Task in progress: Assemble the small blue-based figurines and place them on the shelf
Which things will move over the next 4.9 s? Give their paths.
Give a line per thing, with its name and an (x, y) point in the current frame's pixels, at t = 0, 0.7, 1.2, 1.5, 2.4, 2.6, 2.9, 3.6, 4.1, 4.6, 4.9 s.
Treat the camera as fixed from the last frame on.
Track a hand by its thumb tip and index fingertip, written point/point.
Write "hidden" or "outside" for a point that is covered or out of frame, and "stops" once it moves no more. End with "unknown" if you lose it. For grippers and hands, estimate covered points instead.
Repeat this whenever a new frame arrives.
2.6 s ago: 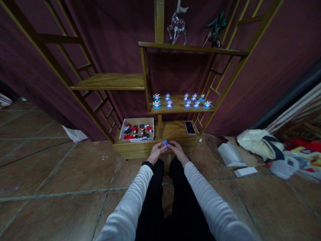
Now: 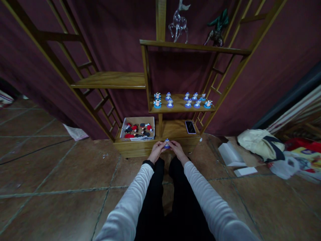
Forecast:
small purple figurine with blue base: (167, 143) (167, 144) (166, 143) (166, 142) (168, 141) (172, 133) (180, 101) (175, 95) (176, 95) (178, 102) (177, 101)
right hand: (169, 143)/(168, 143) (168, 145)/(168, 144) (168, 146)/(167, 143) (168, 144)/(167, 142) (169, 144)/(168, 138) (172, 135)/(171, 130) (180, 103)/(180, 98) (177, 97)/(175, 94) (178, 98)/(175, 95) (180, 104)/(176, 101) (181, 104)/(176, 100)

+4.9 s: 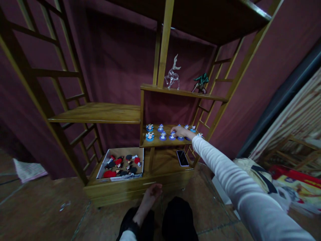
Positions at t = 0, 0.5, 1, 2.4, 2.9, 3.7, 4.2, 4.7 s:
right hand: (175, 137)/(170, 133) (169, 135)/(165, 130) (163, 136)/(159, 134) (174, 135)/(170, 133) (173, 136)/(169, 134) (181, 134)/(178, 130) (189, 133)/(186, 131) (191, 137)/(187, 135)

